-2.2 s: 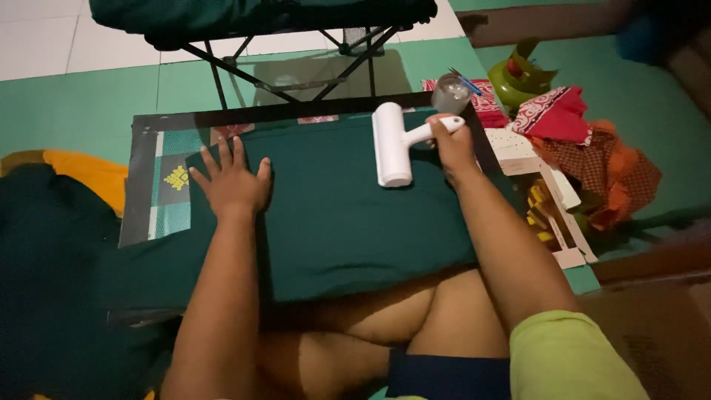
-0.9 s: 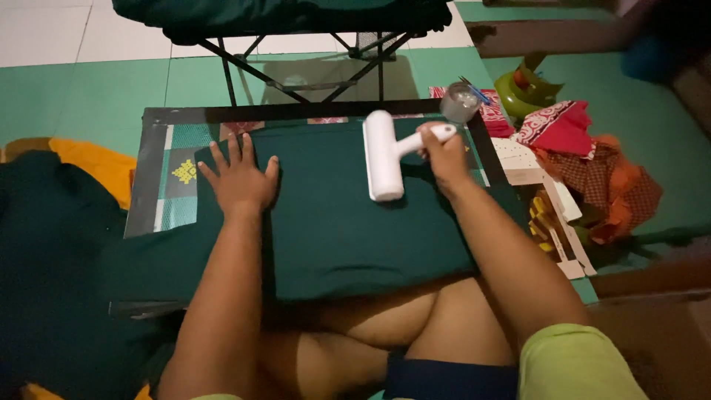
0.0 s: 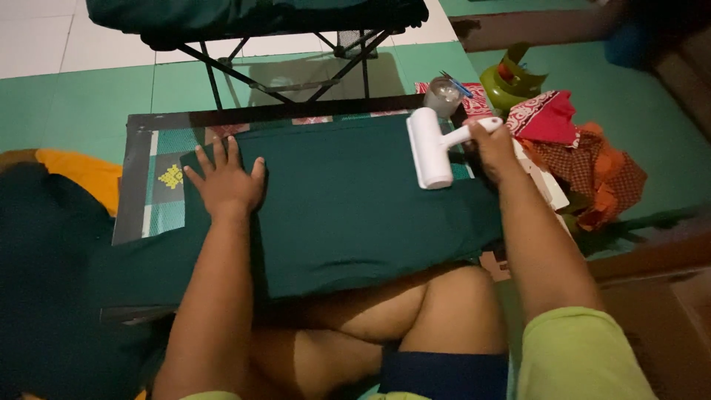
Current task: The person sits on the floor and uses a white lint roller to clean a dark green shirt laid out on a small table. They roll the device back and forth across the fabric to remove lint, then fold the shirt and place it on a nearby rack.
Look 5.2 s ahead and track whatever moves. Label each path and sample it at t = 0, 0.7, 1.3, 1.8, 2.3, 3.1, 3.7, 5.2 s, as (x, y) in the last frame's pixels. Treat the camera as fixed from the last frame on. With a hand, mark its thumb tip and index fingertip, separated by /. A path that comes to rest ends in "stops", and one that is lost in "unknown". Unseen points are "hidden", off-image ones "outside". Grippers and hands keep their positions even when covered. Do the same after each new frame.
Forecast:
white lint roller: (431, 148) (340, 130) (352, 139) (354, 139) (357, 141) (334, 139) (304, 151) (235, 160)
left hand: (261, 160)/(230, 143) (333, 196)/(337, 177) (200, 158)/(183, 162) (172, 137)/(157, 122) (266, 190)/(245, 165) (317, 177)/(310, 158) (271, 138)/(261, 141) (193, 148)/(201, 156)
right hand: (468, 123)/(467, 123) (347, 189)/(351, 171) (351, 188)/(354, 175) (352, 187)/(356, 173) (355, 184)/(358, 172) (316, 226)/(325, 178) (300, 232)/(294, 216) (377, 134)/(396, 114)

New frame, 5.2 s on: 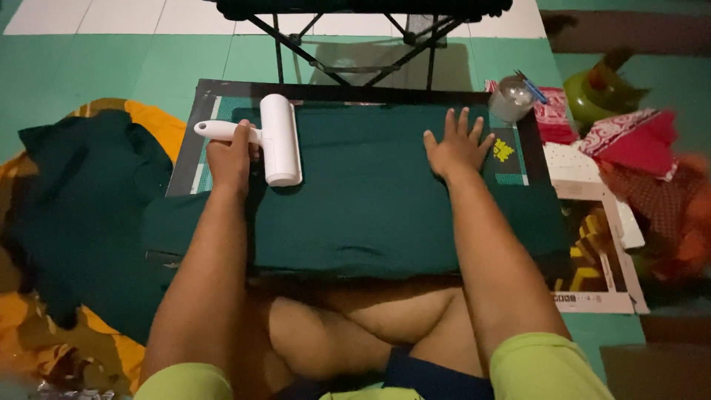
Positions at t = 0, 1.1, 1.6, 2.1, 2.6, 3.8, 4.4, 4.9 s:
white lint roller: (280, 140) (253, 126) (299, 134) (245, 125) (281, 142) (224, 141) (339, 142) (228, 142)
left hand: (243, 123)/(250, 131) (218, 111)/(218, 121) (275, 118)/(274, 131) (206, 115)/(207, 122) (255, 124)/(255, 141) (192, 126)/(188, 139) (314, 122)/(316, 141) (198, 127)/(199, 143)
right hand: (427, 133)/(452, 115) (354, 138)/(373, 112) (366, 135)/(374, 111) stops

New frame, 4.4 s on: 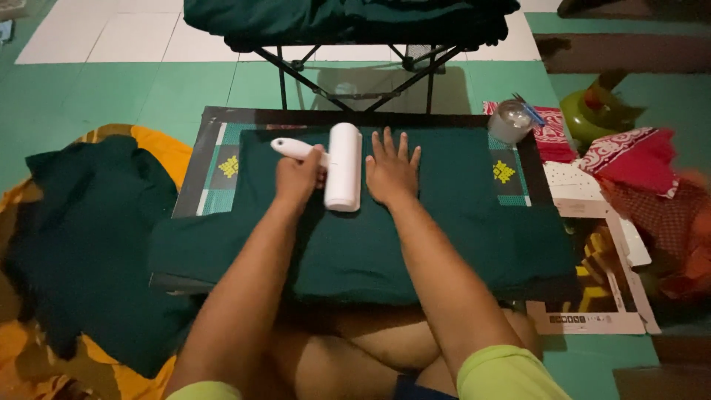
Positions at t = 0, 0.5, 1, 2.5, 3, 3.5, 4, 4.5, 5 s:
white lint roller: (342, 167) (233, 168) (338, 166) (512, 189) (463, 179) (453, 155) (484, 165) (492, 266) (506, 259)
dark green shirt: (362, 220) (362, 220) (362, 220) (362, 220) (353, 216) (355, 188) (356, 192) (359, 200) (352, 203)
left hand: (317, 149)/(319, 166) (204, 155)/(204, 170) (313, 149)/(313, 164) (369, 279)/(365, 253) (297, 221)/(292, 197) (291, 185)/(289, 167) (251, 194)/(250, 193) (244, 277)/(240, 265) (190, 284)/(179, 274)
right hand: (370, 159)/(376, 137) (370, 160)/(377, 138) (372, 159)/(378, 137) (474, 227)/(476, 209) (469, 211)/(474, 210) (466, 183)/(473, 181) (496, 196)/(504, 192) (516, 289)/(518, 278) (524, 288)/(518, 259)

